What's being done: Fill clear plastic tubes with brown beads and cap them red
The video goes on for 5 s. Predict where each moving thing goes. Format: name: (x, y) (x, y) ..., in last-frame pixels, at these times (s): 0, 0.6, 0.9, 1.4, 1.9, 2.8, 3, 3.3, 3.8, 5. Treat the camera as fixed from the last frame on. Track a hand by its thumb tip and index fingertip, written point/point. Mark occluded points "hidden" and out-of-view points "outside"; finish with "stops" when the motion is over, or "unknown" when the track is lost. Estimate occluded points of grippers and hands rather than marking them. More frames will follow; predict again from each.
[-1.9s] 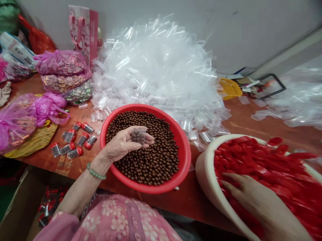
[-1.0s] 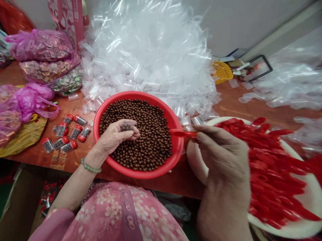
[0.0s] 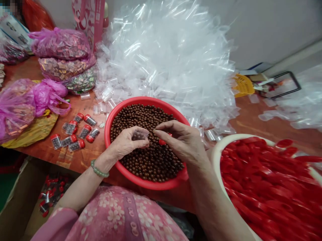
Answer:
clear plastic tube of beads: (140, 135) (137, 133) (141, 133) (137, 136) (128, 131) (131, 136) (131, 137) (135, 139) stops
red plastic cap: (164, 141) (162, 143) (168, 137) (167, 133) (140, 141) (146, 142) (148, 142) (151, 132) (140, 133) (140, 133)
left hand: (150, 144)/(149, 135) (151, 141)/(150, 134) (155, 141)/(152, 138) (150, 142)/(148, 138) (142, 133)/(142, 125) (147, 143)/(142, 141) (148, 144)/(145, 141) (150, 147)/(147, 143) (150, 150)/(139, 150) (151, 151)/(135, 149)
right hand: (154, 131)/(154, 131) (162, 135)/(159, 132) (171, 143)/(172, 140) (159, 139)/(164, 133) (137, 152)/(139, 149) (142, 146)/(144, 139) (144, 147)/(150, 141) (149, 136)/(157, 132) (140, 136)/(143, 134) (140, 134)/(143, 133)

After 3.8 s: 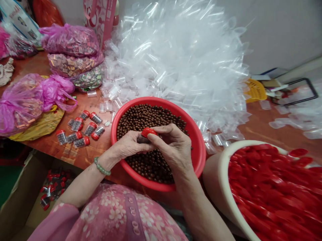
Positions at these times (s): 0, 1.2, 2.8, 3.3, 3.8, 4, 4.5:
clear plastic tube of beads: (143, 139) (143, 139) hidden (137, 153) (118, 164) (63, 176) hidden
red plastic cap: (149, 133) (149, 132) hidden (137, 142) (120, 154) (65, 167) hidden

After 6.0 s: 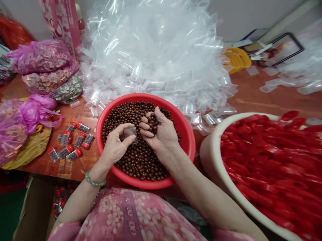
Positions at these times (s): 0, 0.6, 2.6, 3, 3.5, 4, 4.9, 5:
clear plastic tube: (130, 134) (135, 139) (141, 140) (137, 149) (126, 142) (124, 141) (120, 141) (120, 142)
red plastic cap: hidden hidden hidden (167, 133) (149, 136) (136, 134) (132, 136) (130, 136)
left hand: (135, 137)/(134, 127) (144, 144)/(143, 141) (148, 146)/(148, 141) (147, 154)/(145, 149) (134, 146)/(133, 143) (135, 145)/(133, 140) (133, 141)/(129, 139) (133, 141)/(130, 140)

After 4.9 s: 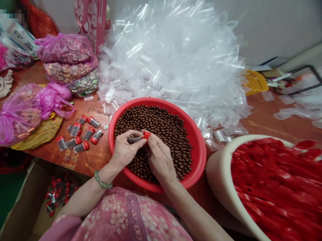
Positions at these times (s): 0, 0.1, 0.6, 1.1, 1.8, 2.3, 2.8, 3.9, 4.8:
clear plastic tube: (134, 139) (134, 140) (140, 144) (140, 145) (139, 147) (138, 147) (138, 144) (133, 158) (68, 140)
red plastic cap: (146, 135) (144, 136) (145, 133) (143, 137) (144, 141) (142, 141) (141, 139) (137, 148) (64, 146)
left hand: (148, 140)/(144, 138) (148, 140)/(144, 139) (157, 149)/(150, 150) (156, 151)/(145, 155) (156, 153)/(143, 157) (157, 155)/(141, 155) (156, 151)/(144, 154) (137, 143)/(139, 153) (108, 109)/(107, 110)
right hand: (148, 136)/(139, 133) (146, 136)/(140, 131) (147, 133)/(146, 130) (146, 138)/(144, 136) (136, 160)/(138, 137) (144, 142)/(142, 137) (131, 160)/(136, 132) (128, 161)/(130, 137) (132, 144)/(135, 141)

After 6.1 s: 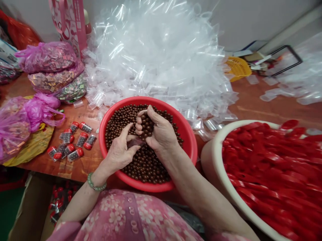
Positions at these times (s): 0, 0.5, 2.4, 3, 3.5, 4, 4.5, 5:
clear plastic tube: (135, 143) (134, 140) (132, 138) (134, 141) (133, 143) (132, 144) (131, 139) (126, 144)
red plastic cap: hidden hidden hidden hidden (141, 139) (148, 139) (144, 133) (136, 143)
left hand: (139, 147)/(133, 123) (136, 146)/(133, 124) (136, 149)/(136, 133) (136, 153)/(139, 136) (136, 151)/(139, 144) (140, 151)/(140, 147) (137, 145)/(136, 141) (140, 147)/(131, 142)
right hand: (149, 101)/(141, 114) (145, 112)/(140, 117) unknown

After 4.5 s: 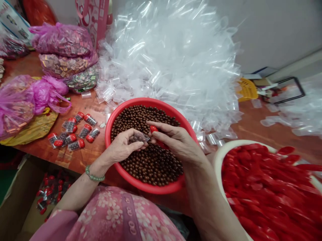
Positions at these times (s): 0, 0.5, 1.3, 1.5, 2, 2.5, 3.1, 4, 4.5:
clear plastic tube: (140, 137) (134, 141) (133, 140) (132, 140) (138, 145) (138, 145) (141, 151) (144, 165) (146, 180)
red plastic cap: (155, 133) (148, 141) (144, 143) (143, 142) (144, 137) (142, 139) (144, 145) (150, 155) (149, 170)
left hand: (146, 144)/(145, 140) (150, 146)/(139, 140) (145, 143)/(137, 139) (144, 143)/(138, 139) (151, 152)/(149, 145) (148, 152)/(147, 149) (149, 157)/(148, 155) (148, 141)/(152, 158) (148, 156)/(151, 169)
right hand: (152, 132)/(145, 124) (161, 126)/(161, 124) (145, 148)/(140, 140) (147, 146)/(142, 137) (146, 140)/(142, 132) (145, 143)/(138, 137) (147, 149)/(140, 143) (135, 170)/(147, 152) (141, 183)/(141, 166)

